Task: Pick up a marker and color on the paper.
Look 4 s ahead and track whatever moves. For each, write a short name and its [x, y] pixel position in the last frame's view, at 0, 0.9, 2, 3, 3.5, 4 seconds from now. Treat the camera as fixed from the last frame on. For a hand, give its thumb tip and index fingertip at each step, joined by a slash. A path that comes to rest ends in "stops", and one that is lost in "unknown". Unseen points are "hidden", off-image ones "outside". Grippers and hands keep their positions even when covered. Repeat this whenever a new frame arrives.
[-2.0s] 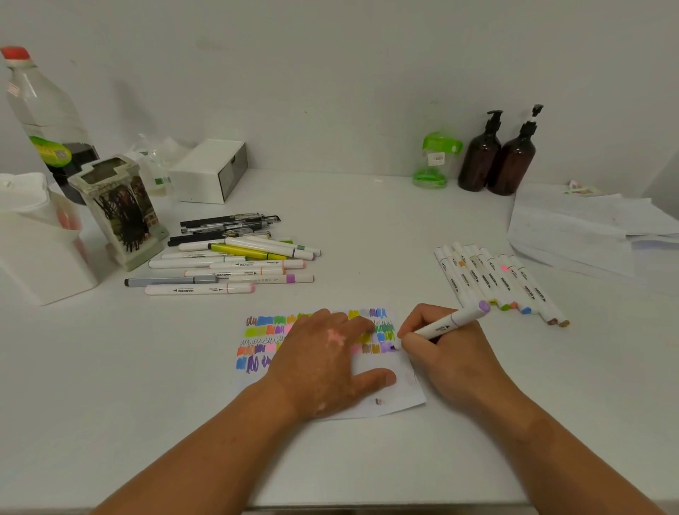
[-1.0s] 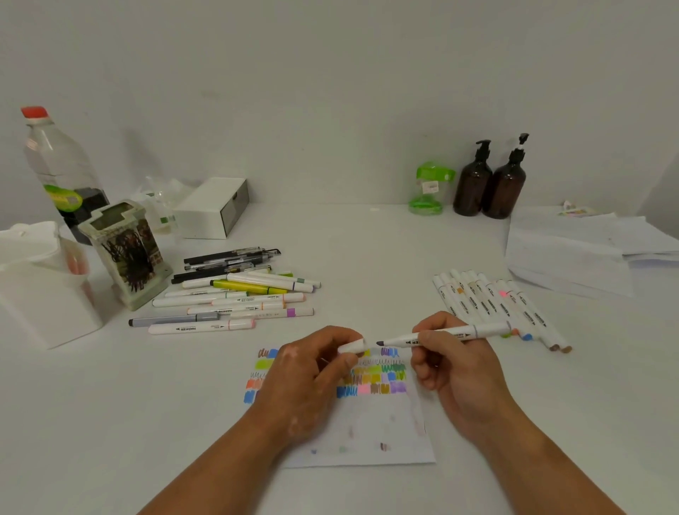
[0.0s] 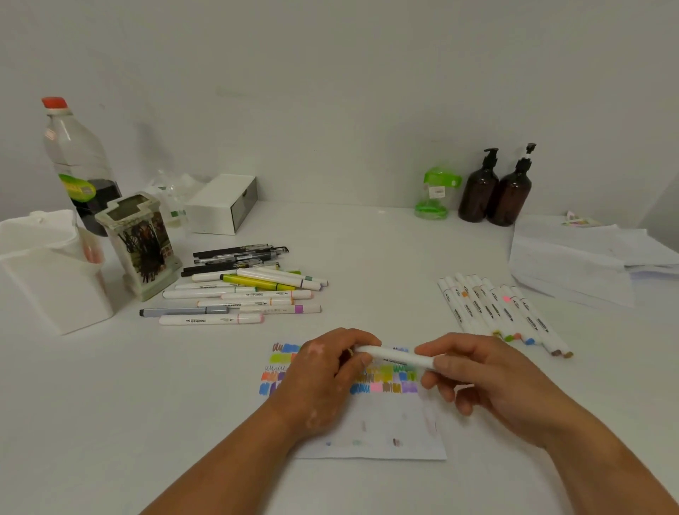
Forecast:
white marker with lavender end: [414, 360] [445, 311] [445, 317] stops
white marker with pink end: [211, 319] [211, 319] [272, 311] [380, 364] [416, 363] [393, 357]
paper with color swatches: [351, 400] [351, 400] [352, 389] [403, 412] [401, 405] [392, 384]
left hand: [367, 352]/[381, 343] [378, 378]/[387, 370] [282, 305]/[281, 286] [352, 387]/[366, 381] [372, 465]/[341, 396] [339, 427]/[326, 365]
right hand: [434, 362]/[416, 355] [435, 318]/[443, 320] [384, 406]/[378, 404] [372, 370]/[369, 360] [384, 365]/[394, 368] [345, 373]/[349, 376]

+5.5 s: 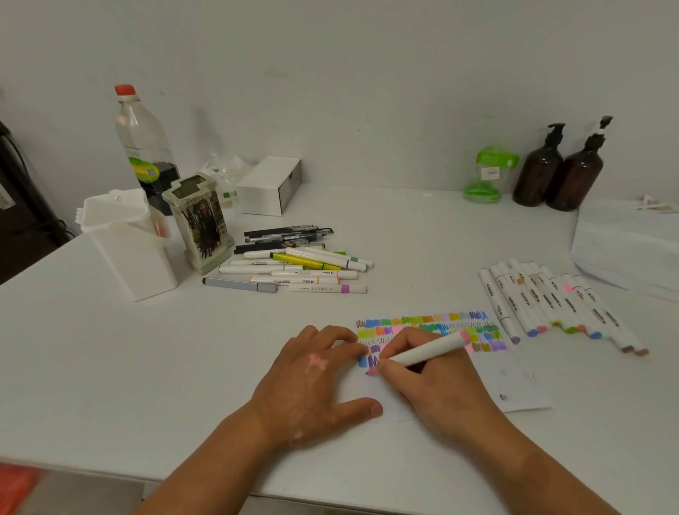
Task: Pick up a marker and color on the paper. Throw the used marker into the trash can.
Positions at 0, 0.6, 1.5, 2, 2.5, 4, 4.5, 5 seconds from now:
white marker with pink end: [420, 354] [450, 337] [410, 351] [117, 441] outside outside hidden hidden
gray marker with black end: [240, 285] [240, 285] [240, 285] [240, 285] [240, 285] [240, 285] [247, 287] [286, 298]
left hand: [384, 404]/[370, 340] [330, 356]/[334, 326] [342, 349]/[355, 338] [59, 458]/[78, 436] outside [150, 449]/[161, 434] [232, 292]/[242, 272] [285, 301]/[290, 294]
right hand: [378, 365]/[384, 369] [418, 336]/[411, 333] [381, 357]/[382, 343] [291, 479]/[290, 444] outside [294, 479]/[291, 462] [429, 365]/[431, 359] [415, 366]/[416, 360]

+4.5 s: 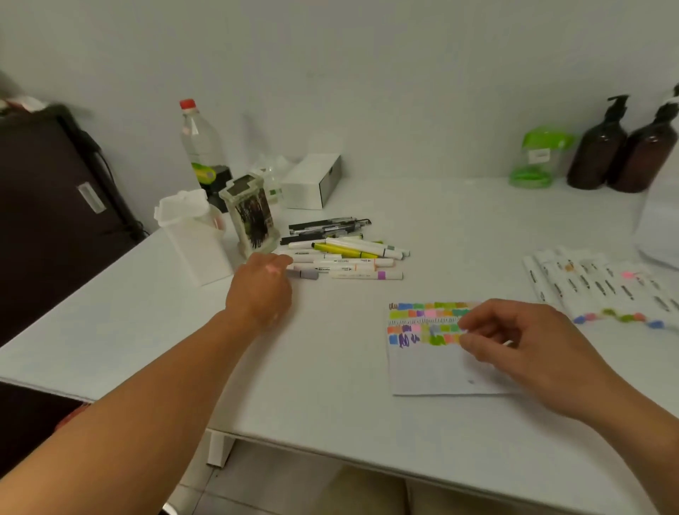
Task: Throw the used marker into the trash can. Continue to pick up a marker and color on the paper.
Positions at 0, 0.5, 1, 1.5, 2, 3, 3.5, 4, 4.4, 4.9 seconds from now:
gray marker with black end: [292, 273] [327, 281] [444, 301] [437, 304] [454, 311] [437, 328] [438, 324] [453, 311] [472, 289] [461, 282]
paper with color swatches: [465, 348] [465, 348] [465, 348] [465, 348] [470, 339] [456, 325] stops
left hand: [279, 277]/[287, 259] [325, 283]/[330, 278] [420, 299]/[414, 282] [421, 310]/[420, 319] [413, 363]/[407, 309] [415, 373]/[407, 311] [416, 372]/[407, 312] [413, 373]/[408, 310] [371, 294]/[382, 279] [392, 308]/[406, 299]
right hand: [460, 342]/[462, 336] [447, 343]/[447, 337] [464, 309]/[470, 305] [414, 312]/[420, 306] [429, 320]/[426, 324] [416, 339]/[416, 347] [418, 335]/[420, 343] [428, 318]/[430, 327] [454, 297]/[450, 304] [457, 297]/[452, 298]

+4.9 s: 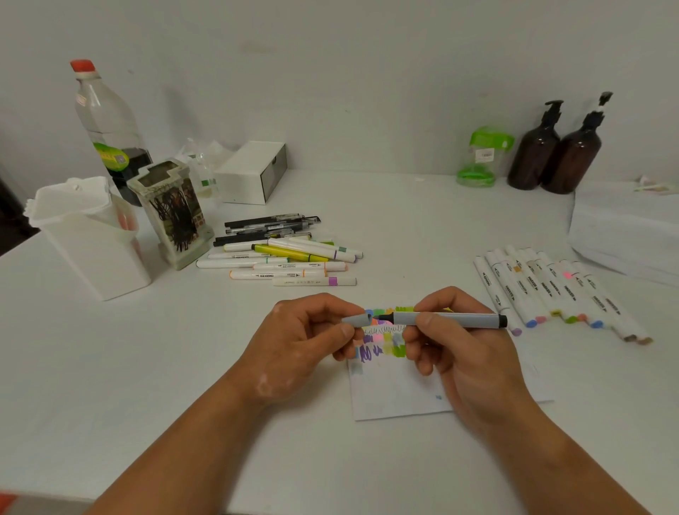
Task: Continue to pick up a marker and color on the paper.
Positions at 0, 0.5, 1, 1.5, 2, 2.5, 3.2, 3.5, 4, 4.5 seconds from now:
gray marker with black end: [443, 320] [398, 329] [375, 339] [484, 297] [489, 301] stops
white marker with purple band: [314, 281] [314, 281] [314, 281] [314, 281] [303, 280] [377, 244] [380, 304] [387, 312] [425, 298] [381, 331]
paper with color swatches: [435, 359] [435, 359] [435, 359] [435, 359] [435, 359] [435, 359] [435, 359] [435, 359] [408, 350] [407, 339]
left hand: [346, 325]/[362, 315] [355, 331]/[365, 324] [345, 319]/[356, 301] [354, 335]/[356, 324] [344, 337]/[340, 324] [354, 346]/[346, 334] [354, 315]/[363, 302] [368, 321]/[369, 325] [375, 392]/[359, 322] [374, 383]/[358, 317]
right hand: [422, 317]/[415, 316] [394, 325]/[390, 321] [396, 358]/[400, 354] [497, 310]/[506, 315] [340, 275]/[340, 273] [384, 295]/[383, 289] [376, 314]/[374, 307] [365, 325]/[367, 318] [400, 309]/[388, 314] [362, 343]/[354, 344]

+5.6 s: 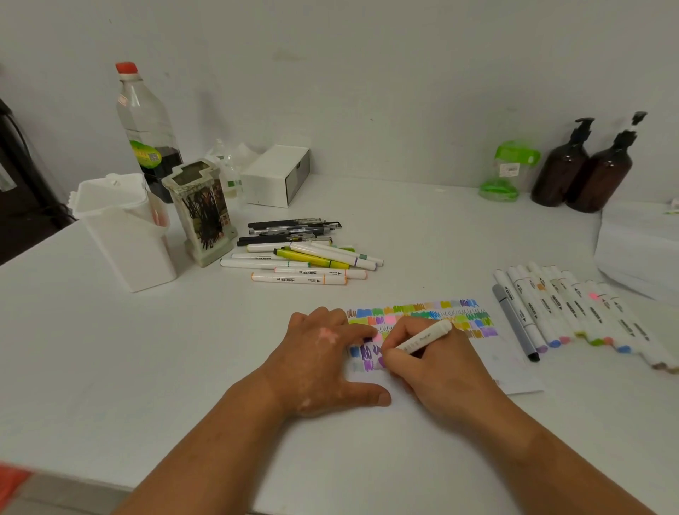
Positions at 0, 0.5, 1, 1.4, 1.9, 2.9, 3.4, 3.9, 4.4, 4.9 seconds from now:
white marker with purple band: [414, 343] [455, 310] [456, 306] [442, 311] [422, 317] [496, 327] [490, 326] stops
white marker with orange end: [299, 278] [299, 278] [299, 278] [299, 278] [299, 278] [299, 278] [304, 277] [311, 285] [365, 294] [382, 314]
left hand: [392, 392]/[376, 324] [322, 307]/[341, 298] [361, 315]/[350, 311] [369, 321]/[370, 314] [366, 321]/[372, 318] [394, 377]/[381, 325] [309, 292]/[313, 274] [305, 287]/[309, 279] [361, 298]/[360, 280] [368, 316]/[365, 324]
right hand: [382, 351]/[385, 357] [419, 311]/[422, 319] [427, 306]/[423, 307] [422, 310]/[408, 306] [406, 318]/[393, 310] [481, 322]/[496, 336] [403, 337]/[402, 333] [388, 344]/[392, 347] [395, 324]/[408, 318] [411, 318]/[421, 306]

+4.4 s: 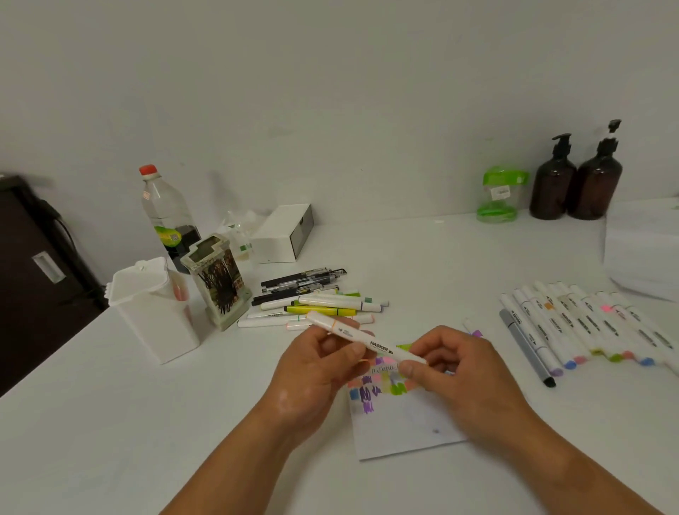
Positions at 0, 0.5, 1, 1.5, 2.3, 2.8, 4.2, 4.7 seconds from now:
white marker with orange end: [366, 340] [383, 358] [434, 357] [424, 374] [419, 379] [421, 378] [422, 365] [402, 377]
left hand: [361, 346]/[360, 327] [370, 362]/[372, 369] [390, 427]/[377, 371] [384, 435]/[373, 379] [382, 434]/[373, 383] [384, 433]/[374, 383] [356, 390]/[350, 368] [362, 400]/[358, 381]
right hand: [398, 366]/[409, 359] [412, 359]/[418, 346] [427, 348]/[433, 358] [388, 386]/[389, 388] [385, 392]/[383, 391] [386, 390]/[388, 392] [400, 367]/[393, 366] [379, 380]/[371, 372]

